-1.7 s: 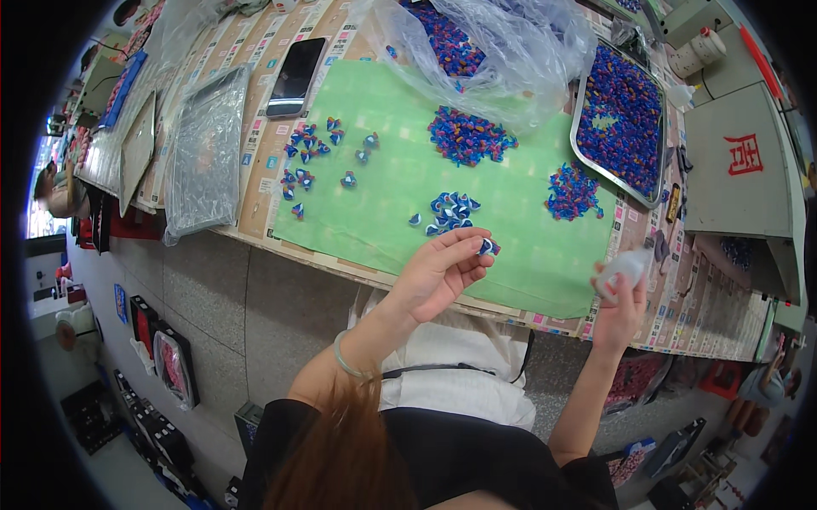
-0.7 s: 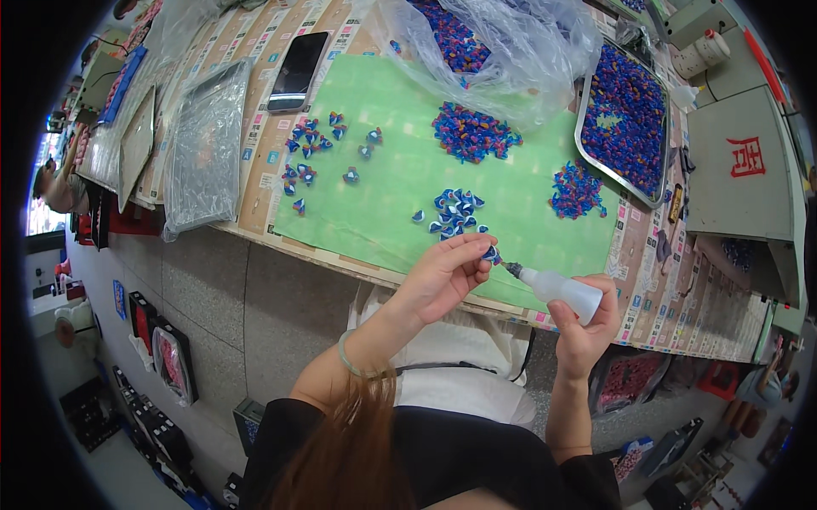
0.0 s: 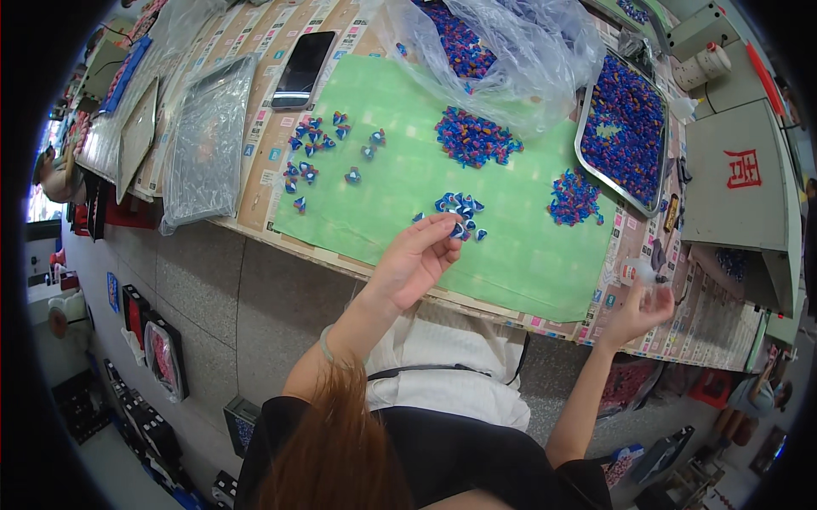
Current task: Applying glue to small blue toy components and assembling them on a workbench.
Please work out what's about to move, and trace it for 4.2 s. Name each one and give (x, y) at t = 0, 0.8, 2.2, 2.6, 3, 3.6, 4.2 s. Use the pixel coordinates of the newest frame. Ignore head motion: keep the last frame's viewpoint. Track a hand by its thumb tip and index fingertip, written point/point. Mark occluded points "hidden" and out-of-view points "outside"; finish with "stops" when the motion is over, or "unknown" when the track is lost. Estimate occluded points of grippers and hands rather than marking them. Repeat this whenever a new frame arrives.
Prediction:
blue and white toy component: (458, 231) (465, 232) (502, 263) (503, 262) (518, 265) (502, 272) (500, 276)
left hand: (444, 224)/(455, 220) (451, 231)/(462, 222) (488, 263)/(498, 255) (490, 270)/(502, 254) (493, 273)/(508, 263) (491, 264)/(504, 254) (490, 262)/(499, 264)
right hand: (640, 279)/(657, 284) (522, 206)/(518, 203) (510, 270)/(509, 269) (514, 267)/(513, 267) (520, 277)/(538, 270) (517, 281)/(518, 268) (510, 285)/(510, 273)

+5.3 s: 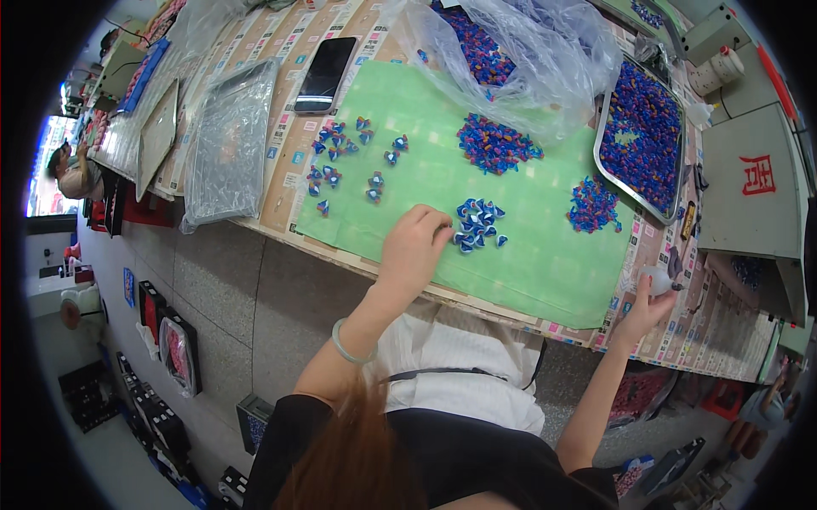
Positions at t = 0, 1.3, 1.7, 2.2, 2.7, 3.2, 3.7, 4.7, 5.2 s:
translucent glue bottle: (655, 280) (574, 307) (645, 285) (649, 274) stops
blue and white toy component: hidden (509, 266) (505, 259) (507, 257) (504, 259) (520, 272) (525, 267) (532, 273) (531, 276)
left hand: (448, 229)/(445, 223) (498, 259)/(509, 252) (493, 254)/(504, 249) (491, 251)/(501, 246) (490, 255)/(500, 247) (504, 264)/(515, 256) (515, 274)/(523, 259) (521, 284)/(531, 260) (519, 290)/(531, 268)
right hand: (654, 279)/(669, 280) (561, 318)/(589, 304) (638, 294)/(651, 288) (596, 252)/(604, 250) (580, 247)/(581, 239) (534, 277)/(530, 270) (534, 276)/(533, 270) (544, 279)/(541, 273) (543, 283)/(542, 275)

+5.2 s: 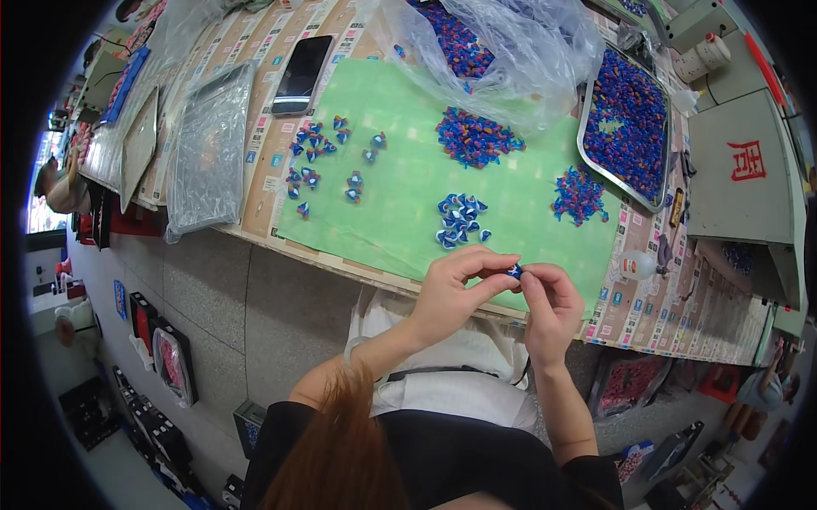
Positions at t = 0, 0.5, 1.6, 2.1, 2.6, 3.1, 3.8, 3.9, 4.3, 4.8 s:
translucent glue bottle: (638, 265) (638, 265) (579, 294) (566, 293) (576, 292) (644, 265) stops
blue and white toy component: (514, 272) (520, 275) (493, 252) (493, 258) (493, 257) (458, 232) (458, 233) (466, 230) (498, 248) (503, 256)
left hand: (504, 285)/(515, 262) (505, 277)/(516, 267) (478, 247)/(488, 239) (480, 251)/(492, 245) (480, 251)/(492, 244) (442, 226)/(454, 219) (444, 231)/(455, 223) (452, 231)/(463, 221) (483, 249)/(492, 234) (491, 267)/(500, 249)
right hand: (529, 278)/(527, 270) (526, 288)/(531, 274) (570, 309)/(595, 282) (552, 305)/(584, 287) (576, 301)/(597, 287) (650, 272)/(667, 275) (512, 173)/(515, 166) (520, 196)/(519, 192) (515, 254)/(510, 247) (513, 265)/(514, 263)

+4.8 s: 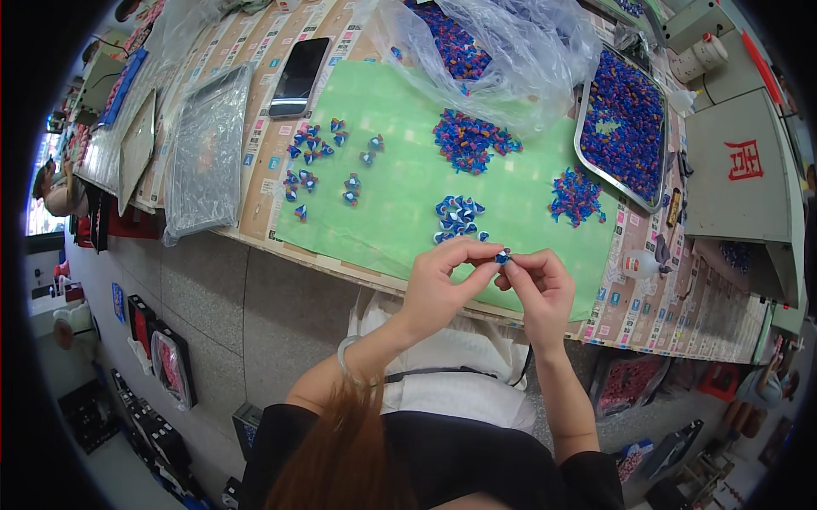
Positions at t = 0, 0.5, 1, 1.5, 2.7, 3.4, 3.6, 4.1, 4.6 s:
translucent glue bottle: (641, 264) (641, 264) (641, 264) (641, 264) (628, 273) (568, 303) (564, 301) (634, 273) (638, 265)
blue and white toy component: (502, 258) (505, 263) (514, 263) (507, 271) (365, 187) stops
blue and white toy component: hidden hidden hidden hidden (461, 227) (494, 256) (494, 257) (485, 251) (482, 252)
left hand: (490, 269)/(499, 251) (492, 275)/(503, 256) (493, 274)/(507, 248) (492, 263)/(503, 259) (454, 231)/(465, 213) (482, 252)/(493, 243) (482, 253)/(494, 243) (474, 248)/(484, 238) (471, 248)/(479, 239)
right hand: (512, 266)/(512, 265) (515, 271)/(518, 270) (523, 273)/(530, 266) (525, 272)/(520, 270) (623, 279)/(628, 260) (551, 317)/(585, 300) (550, 316)/(583, 299) (629, 281)/(642, 274) (597, 249)/(614, 244)

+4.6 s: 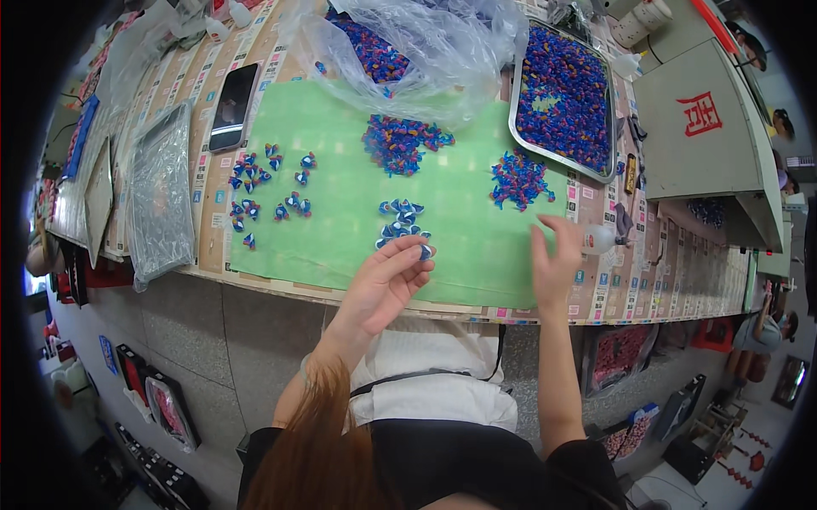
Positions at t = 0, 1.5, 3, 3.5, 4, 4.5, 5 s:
translucent glue bottle: (596, 238) (596, 238) (584, 248) (513, 283) (508, 283) (598, 241) (593, 246)
blue and white toy component: (425, 252) (449, 266) (437, 253) (436, 260) (439, 261) (413, 243) (392, 237)
left hand: (412, 251)/(421, 240) (446, 277)/(453, 253) (422, 250)/(432, 241) (422, 254)/(430, 246) (425, 254)/(433, 246) (401, 240)/(409, 232) (379, 235)/(386, 225)
right hand: (549, 230)/(566, 222) (467, 265)/(465, 266) (580, 252)/(586, 237) (507, 294)/(535, 273) (502, 292)/(530, 274) (599, 248)/(614, 244) (465, 184)/(461, 172)

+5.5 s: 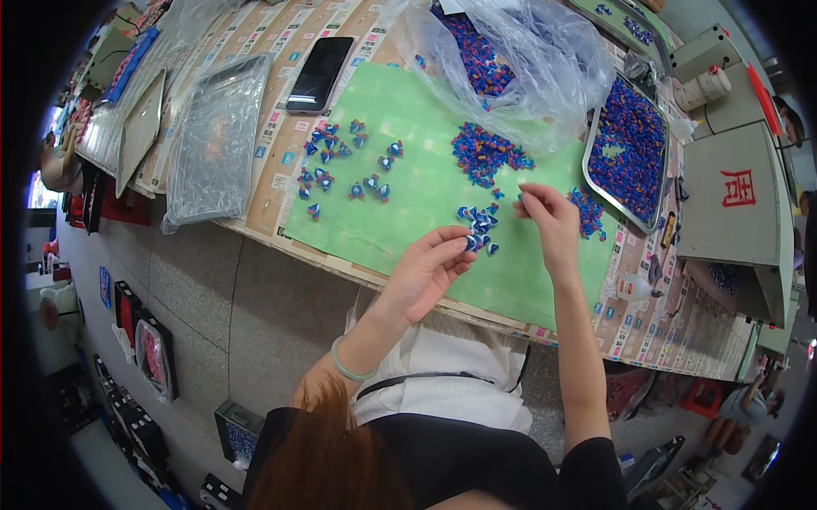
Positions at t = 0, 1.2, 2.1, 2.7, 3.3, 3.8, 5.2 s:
translucent glue bottle: (634, 287) (634, 287) (634, 287) (634, 287) (634, 287) (634, 287) (569, 310)
blue and white toy component: (471, 242) (510, 272) (521, 273) (531, 275) (524, 286) hidden (368, 174)
left hand: (461, 241)/(468, 232) (498, 272)/(505, 262) (509, 280)/(519, 266) (511, 283)/(527, 266) (511, 278)/(516, 274) (408, 191)/(405, 182) (490, 260)/(499, 254)
right hand: (530, 200)/(528, 190) (522, 277)/(521, 278) (531, 278)/(529, 277) (536, 287)/(546, 279) (543, 285)/(533, 284) (630, 308)/(648, 311) (554, 321)/(584, 305)

